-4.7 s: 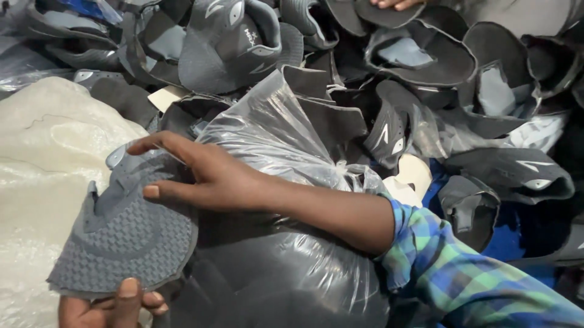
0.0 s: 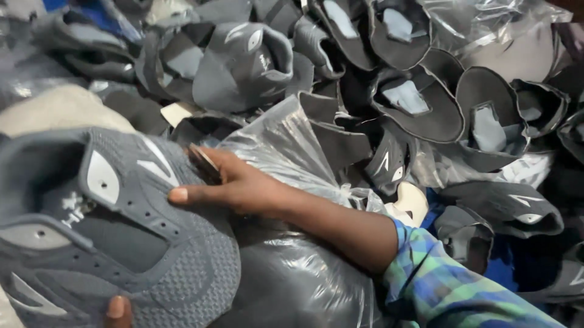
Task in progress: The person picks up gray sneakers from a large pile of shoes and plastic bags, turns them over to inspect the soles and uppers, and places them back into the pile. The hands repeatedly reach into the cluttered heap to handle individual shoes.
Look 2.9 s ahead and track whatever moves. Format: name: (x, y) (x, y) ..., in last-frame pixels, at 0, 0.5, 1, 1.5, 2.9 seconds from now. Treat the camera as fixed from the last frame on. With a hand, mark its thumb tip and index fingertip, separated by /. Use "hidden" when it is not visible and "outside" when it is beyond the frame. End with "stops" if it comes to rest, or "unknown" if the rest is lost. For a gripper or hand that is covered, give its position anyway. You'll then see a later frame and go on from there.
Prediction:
gray knit sneaker upper: (123, 235) (127, 232) (129, 235) (139, 233) (138, 233)
right hand: (176, 196)/(164, 169) (175, 194)/(157, 168) (176, 208)/(157, 165) stops

